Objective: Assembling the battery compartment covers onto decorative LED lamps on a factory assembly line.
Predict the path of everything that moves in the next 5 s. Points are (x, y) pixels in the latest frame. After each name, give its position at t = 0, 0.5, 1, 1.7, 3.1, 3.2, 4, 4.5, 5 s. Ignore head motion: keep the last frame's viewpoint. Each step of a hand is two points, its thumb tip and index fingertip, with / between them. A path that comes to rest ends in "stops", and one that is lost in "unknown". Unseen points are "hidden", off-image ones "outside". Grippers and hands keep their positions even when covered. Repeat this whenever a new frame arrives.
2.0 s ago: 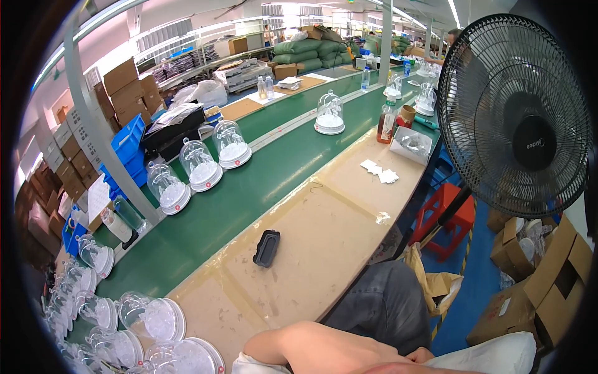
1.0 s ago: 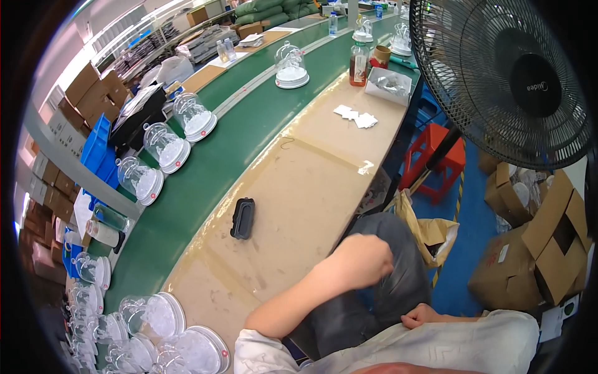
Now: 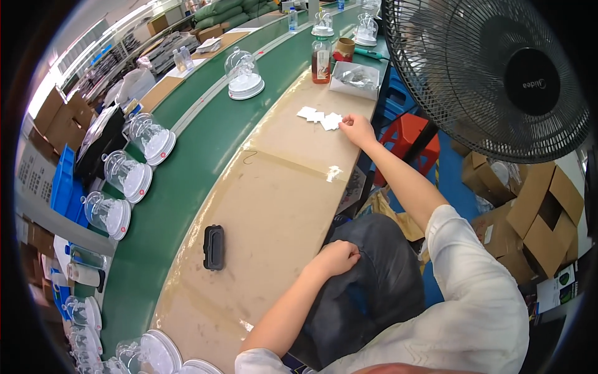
white plastic battery cover: (336, 119) (344, 136) (390, 213) (382, 211) (381, 214) (381, 214) (376, 229) stops
left hand: (358, 256)/(355, 256) (359, 256)/(354, 257) (366, 246)/(357, 237) (363, 238)/(355, 240) (366, 232)/(362, 231) (365, 230)/(363, 227) (368, 240)/(370, 227) (366, 235)/(368, 230) (367, 236)/(368, 232)
right hand: (339, 124)/(343, 122) (352, 139)/(354, 141) (396, 219)/(396, 215) (388, 217)/(390, 213) (387, 218)/(388, 214) (387, 218)/(388, 214) (384, 224)/(384, 221) stops

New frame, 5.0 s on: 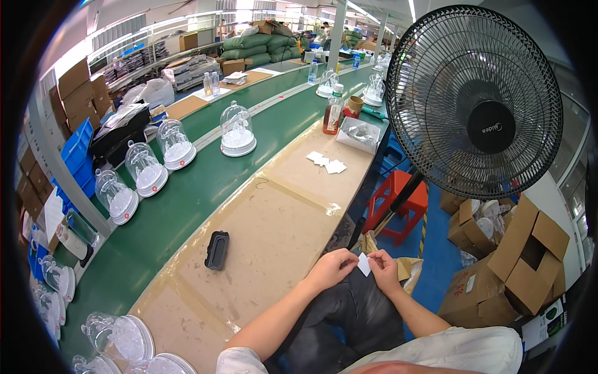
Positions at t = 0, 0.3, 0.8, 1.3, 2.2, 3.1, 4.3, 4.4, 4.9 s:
clear dome LED lamp with white base: (237, 131) (237, 131) (237, 131) (237, 131) (237, 131) (237, 131) (223, 138) (221, 137) (181, 142)
white plastic battery cover: (363, 264) (364, 266) (363, 265) (362, 264) (361, 263) (368, 259) (377, 263) (376, 263) (368, 247)
left hand: (354, 264)/(355, 261) (357, 268)/(357, 261) (358, 269)/(359, 261) (355, 265)/(358, 259) (359, 273)/(361, 260) (355, 272)/(361, 261) (221, 149)/(180, 134) (220, 147)/(180, 134) (158, 157)/(138, 159)
right hand: (368, 260)/(369, 256) (368, 261)/(369, 257) (368, 261)/(368, 258) (368, 261)/(368, 258) (367, 261)/(368, 258) (373, 258)/(374, 256) (381, 261)/(382, 259) (381, 261)/(382, 259) (373, 244)/(375, 239)

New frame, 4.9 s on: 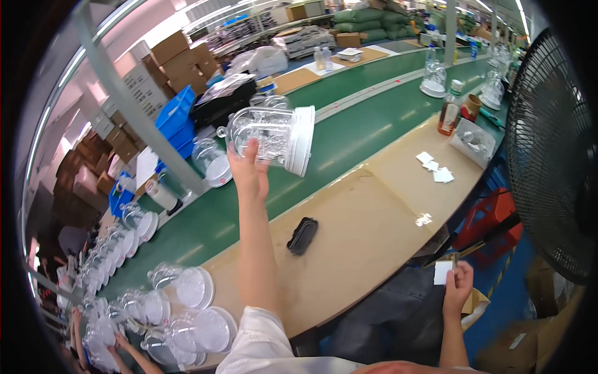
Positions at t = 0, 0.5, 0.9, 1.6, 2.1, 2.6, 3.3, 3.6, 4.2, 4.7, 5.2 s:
clear dome LED lamp with white base: (271, 138) (211, 166) (210, 164) (222, 171) (241, 172) (230, 166) (239, 269) (266, 327) (359, 263) (383, 210) (390, 238)
white plastic battery cover: (443, 273) (295, 183) (273, 201) (282, 178) (291, 182) (312, 160) (409, 272) (419, 316) (427, 322) (422, 325) (392, 323)
left hand: (252, 142)/(233, 138) (171, 187)/(198, 155) (173, 184)/(194, 156) (171, 183)/(201, 153) (186, 175)/(220, 151) (189, 171)/(220, 145) (222, 250)/(250, 215) (229, 295)/(259, 259) (378, 246)/(316, 216) (401, 212)/(364, 178) (275, 321)/(224, 324)
right hand: (448, 272)/(452, 267) (313, 213)/(311, 171) (294, 240)/(272, 198) (290, 180)/(293, 154) (306, 181)/(308, 153) (336, 176)/(329, 150) (419, 263)/(411, 262) (430, 309)/(420, 305) (434, 317)/(430, 309) (431, 319)/(428, 315) (398, 315)/(394, 313)

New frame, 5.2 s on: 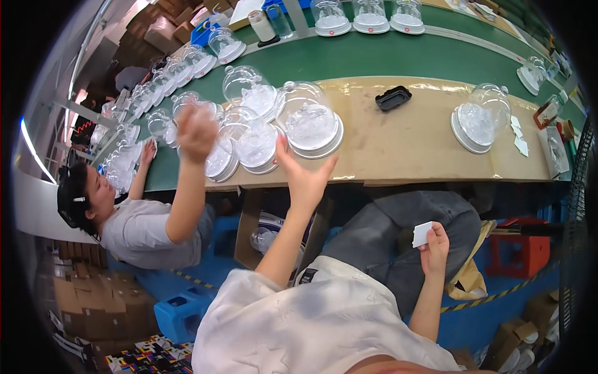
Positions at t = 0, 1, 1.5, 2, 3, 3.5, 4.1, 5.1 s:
clear dome LED lamp with white base: (481, 119) (481, 119) (481, 119) (481, 119) (481, 119) (481, 119) (481, 119) (463, 120)
clear dome LED lamp with white base: (308, 120) (393, 129) (387, 120) (352, 112) (339, 119) (368, 128) (333, 34) (343, 34)
white plastic battery cover: (422, 234) (441, 182) (458, 171) (402, 176) (387, 173) (408, 188) hidden hidden
left hand: (333, 157)/(282, 136) (324, 117)/(368, 110) (300, 109)/(357, 95) (271, 143)/(328, 98) (260, 153)/(301, 95) (290, 151)/(331, 101) (344, 32)/(302, 16) (459, 147)/(447, 80)
right hand: (432, 229)/(429, 226) (452, 194)/(480, 162) (463, 186)/(477, 171) (427, 184)/(409, 196) (399, 186)/(386, 177) (407, 201)/(387, 175) (457, 254)/(452, 250) (476, 95)/(483, 95)

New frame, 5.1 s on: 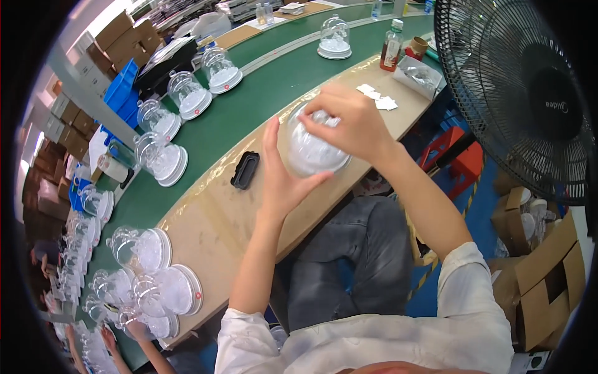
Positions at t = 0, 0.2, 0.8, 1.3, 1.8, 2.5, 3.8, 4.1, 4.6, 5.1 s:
clear dome LED lamp with white base: (316, 142) (313, 167) (235, 246) (235, 236) (236, 249) (240, 239) (265, 244) (287, 245) (277, 247) (282, 248)
white plastic battery cover: hidden hidden hidden hidden hidden (368, 89) (335, 225) (309, 244) (346, 226) (354, 226)
left hand: (328, 171)/(276, 122) (337, 206)/(268, 146) (216, 289)/(194, 241) (196, 274)/(207, 224) (187, 277)/(211, 229) (195, 254)/(231, 209) (208, 269)/(234, 229) (218, 263)/(255, 231) (210, 271)/(248, 230) (214, 268)/(255, 231)
right hand: (309, 117)/(316, 110) (321, 144)/(318, 138) (374, 107)/(374, 97) (384, 100)/(378, 94) (389, 96)/(388, 92) (372, 95)/(372, 87) (359, 218)/(349, 202) (353, 223)/(330, 222) (374, 221)/(353, 200) (362, 238)/(354, 218)

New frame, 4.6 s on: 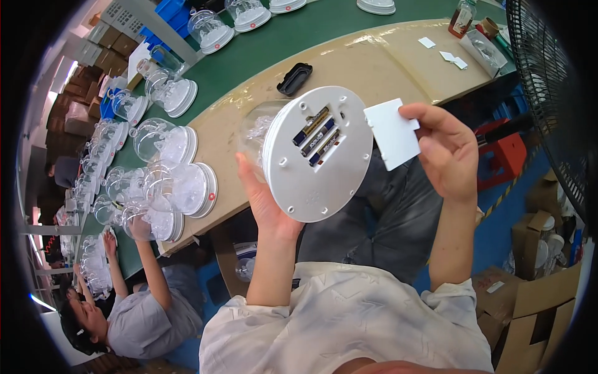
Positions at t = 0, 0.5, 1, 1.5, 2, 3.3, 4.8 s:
clear dome LED lamp with white base: (310, 152) (314, 154) (337, 159) (339, 160) (337, 162) (236, 46) (205, 70)
white plastic battery cover: (392, 134) (404, 129) (353, 147) (343, 151) (349, 155) hidden hidden
left hand: (231, 156)/(284, 127) (237, 155)/(292, 128) (258, 152)/(307, 134) (261, 150)/(313, 132) (252, 149)/(315, 130) (241, 40)/(192, 55) outside
right hand: (423, 138)/(407, 107) (410, 145)/(406, 120) (367, 137)/(353, 120) (355, 136)/(341, 122) (364, 136)/(346, 96) (418, 161)/(411, 156) (452, 56)/(452, 53)

